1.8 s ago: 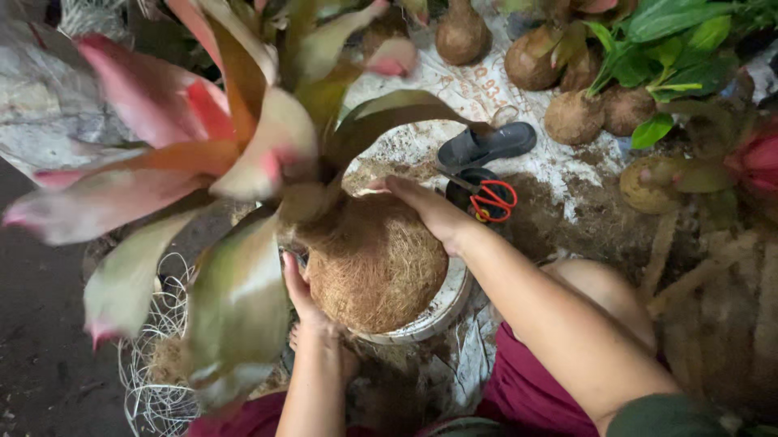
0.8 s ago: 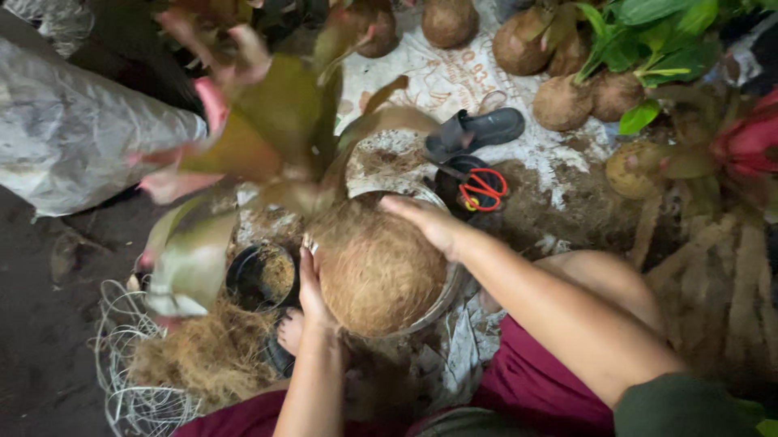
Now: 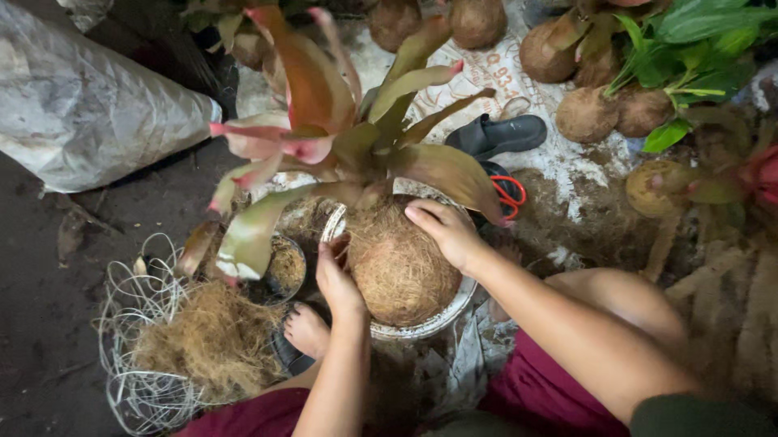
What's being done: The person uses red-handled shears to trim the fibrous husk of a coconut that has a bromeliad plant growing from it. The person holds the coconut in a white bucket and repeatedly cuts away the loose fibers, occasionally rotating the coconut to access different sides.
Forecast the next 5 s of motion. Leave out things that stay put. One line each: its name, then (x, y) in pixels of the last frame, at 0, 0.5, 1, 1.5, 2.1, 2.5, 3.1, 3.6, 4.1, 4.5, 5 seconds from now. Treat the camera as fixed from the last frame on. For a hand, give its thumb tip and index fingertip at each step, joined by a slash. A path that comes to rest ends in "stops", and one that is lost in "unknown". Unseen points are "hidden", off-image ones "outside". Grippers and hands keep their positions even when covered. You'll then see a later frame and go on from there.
bromeliad in a round coconut-fiber ball: (399, 261) (409, 264) (401, 259) (396, 253) (403, 248) (392, 239) (403, 239) (422, 252) (403, 247) (409, 250) (420, 254)
left hand: (320, 247)/(346, 235) (355, 255)/(351, 241) (384, 256)/(351, 238) (395, 253)/(335, 229) (370, 258)/(344, 229) (394, 259)/(346, 224) (421, 282)/(365, 226) (374, 244)/(370, 224) (332, 244)/(342, 249) (355, 246)/(348, 217) (364, 238)/(359, 225)
right hand: (410, 215)/(406, 212) (423, 224)/(420, 222) (421, 232)/(417, 211) (413, 244)/(416, 220) (436, 215)/(430, 200) (415, 252)/(425, 198) (399, 259)/(426, 196) (438, 232)/(465, 187) (438, 224)/(438, 217) (425, 238)/(444, 200) (451, 220)/(447, 201)

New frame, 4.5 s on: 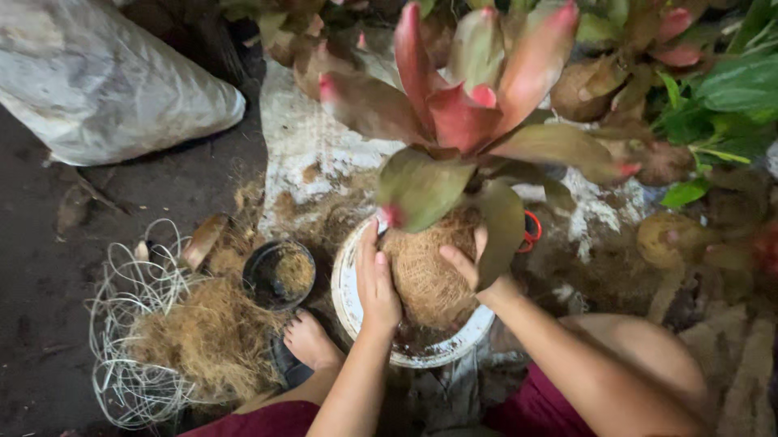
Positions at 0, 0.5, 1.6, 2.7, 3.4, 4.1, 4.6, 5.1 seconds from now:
bromeliad in a round coconut-fiber ball: (430, 265) (439, 268) (426, 258) (422, 255) (409, 256) (398, 252) (397, 250) (427, 266)
left hand: (380, 255)/(374, 224) (388, 247)/(381, 232) (396, 241)/(394, 224) (372, 271)/(368, 249) (343, 257)/(365, 232) (341, 249)/(365, 232) (350, 245)/(367, 230) (353, 266)/(357, 244)
right hand: (446, 253)/(468, 217) (474, 238)/(469, 218) (428, 266)/(462, 204) (456, 210)/(439, 204) (462, 223)/(446, 213) (417, 250)/(416, 217) (381, 287)/(398, 236) (431, 244)/(452, 209)

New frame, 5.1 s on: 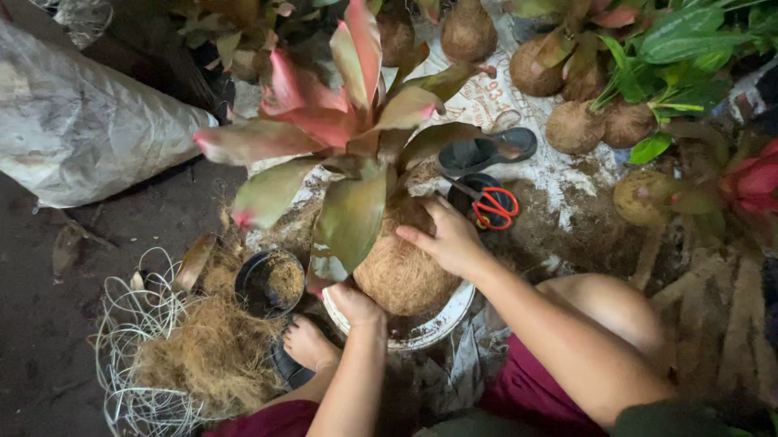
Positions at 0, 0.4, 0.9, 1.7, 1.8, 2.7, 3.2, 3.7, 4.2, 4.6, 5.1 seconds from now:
bromeliad in a round coconut-fiber ball: (401, 255) (401, 255) (397, 252) (385, 257) (386, 258) (403, 264) (394, 235) (390, 225) (381, 211) (378, 215) (390, 233)
left hand: (331, 264)/(333, 243) (332, 275)/(349, 251) (344, 253)/(348, 238) (324, 256)/(331, 241) (323, 257)/(331, 240) (353, 226)/(367, 217) (349, 210)/(347, 199) (343, 206)/(341, 202) (351, 283)/(357, 275) (365, 269)/(348, 254) (403, 260)/(338, 219)
right hand: (399, 232)/(418, 196) (403, 224)/(417, 196) (444, 209)/(441, 195) (411, 217)/(405, 220) (403, 227)/(398, 228) (422, 210)/(413, 206) (421, 190)/(420, 191) (402, 218)/(420, 180) (383, 235)/(413, 153) (379, 236)/(405, 161) (429, 267)/(445, 240)

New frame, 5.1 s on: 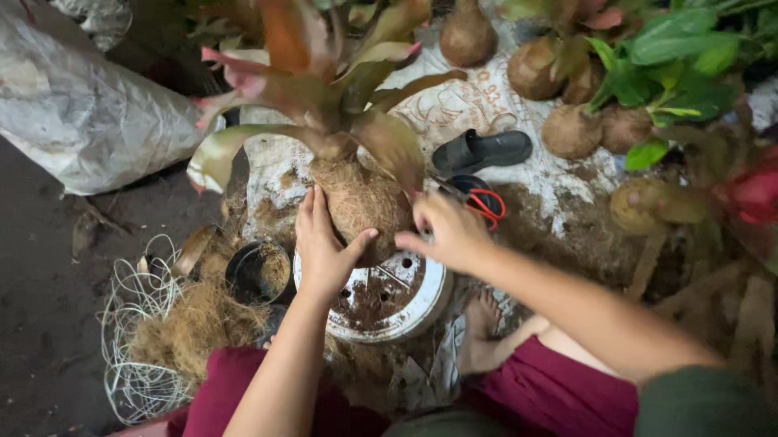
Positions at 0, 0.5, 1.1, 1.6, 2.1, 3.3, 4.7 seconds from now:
bromeliad in a round coconut-fiber ball: (365, 206) (366, 205) (360, 201) (359, 199) (352, 191) stops
red-handled shears: (478, 204) (478, 204) (482, 203) (486, 207) (444, 237) (423, 219) (444, 208)
left hand: (375, 234)/(315, 188) (367, 221)/(315, 173) (355, 216)/(309, 168) (348, 211)/(307, 170) (337, 194)/(304, 169) (323, 183)/(295, 168) (329, 198)/(301, 172)
right hand: (402, 245)/(423, 222) (437, 296)/(455, 301) (495, 230)/(503, 207) (484, 207)/(501, 200) (431, 258)/(461, 224) (412, 245)/(438, 219) (435, 234)/(457, 206)

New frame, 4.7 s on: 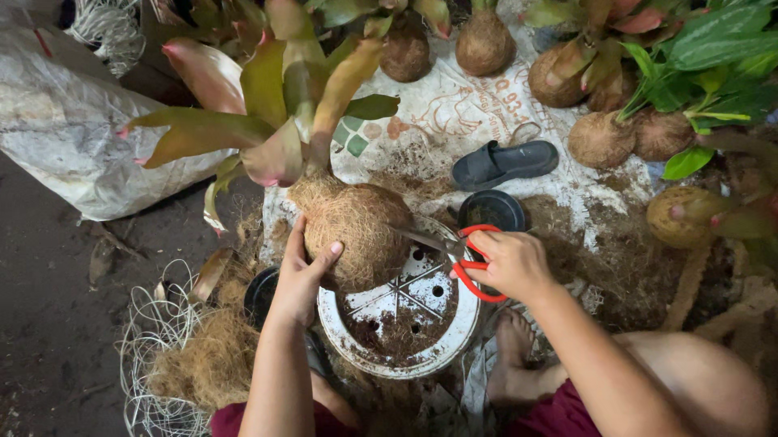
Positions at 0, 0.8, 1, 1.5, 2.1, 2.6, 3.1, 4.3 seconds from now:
bromeliad in a round coconut-fiber ball: (355, 232) (348, 230) (344, 228) (339, 229) (339, 229) (337, 230) (337, 229) (343, 232)
red-handled shears: (462, 252) (458, 262) (444, 266) (427, 265) (430, 262) stops
left hand: (338, 246)/(306, 216) (320, 235)/(299, 213) (309, 229)/(299, 210) (299, 228)/(300, 211) (297, 228)/(302, 214) (295, 233)/(300, 217) (295, 233)/(299, 218) (306, 240)/(299, 219)
right hand: (452, 273)/(472, 242) (451, 282)/(468, 244) (433, 289)/(455, 246) (420, 287)/(441, 257) (421, 284)/(444, 255) (427, 277)/(452, 248) (427, 278)/(451, 247) (423, 271)/(446, 262)

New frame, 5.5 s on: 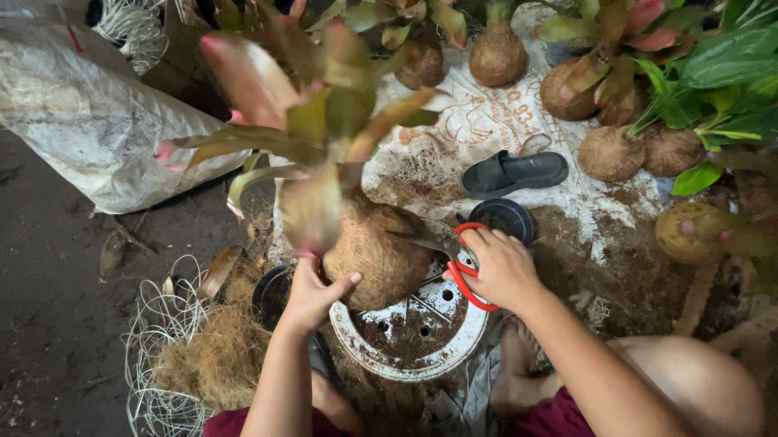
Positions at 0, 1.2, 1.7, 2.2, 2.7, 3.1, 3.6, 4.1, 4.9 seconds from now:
bromeliad in a round coconut-fiber ball: (371, 249) (378, 250) (376, 243) (376, 242) (389, 241) stops
red-handled shears: (455, 255) (470, 261) (473, 260) (470, 261) (461, 259) (476, 265) (486, 256) (508, 238) (500, 223)
left hand: (358, 276)/(331, 233) (365, 268)/(336, 225) (364, 251)/(329, 214) (360, 247)/(329, 214) (375, 248)/(339, 212) (339, 229)/(334, 205) (344, 227)/(341, 205) (352, 236)/(348, 209) (356, 250)/(352, 212)
right hand: (446, 278)/(465, 237) (463, 286)/(483, 248) (470, 279)/(487, 245) (462, 281)/(486, 250) (456, 284)/(475, 246) (473, 287)/(492, 250) (476, 276)/(502, 237) (509, 254)/(527, 235) (422, 253)/(414, 228)

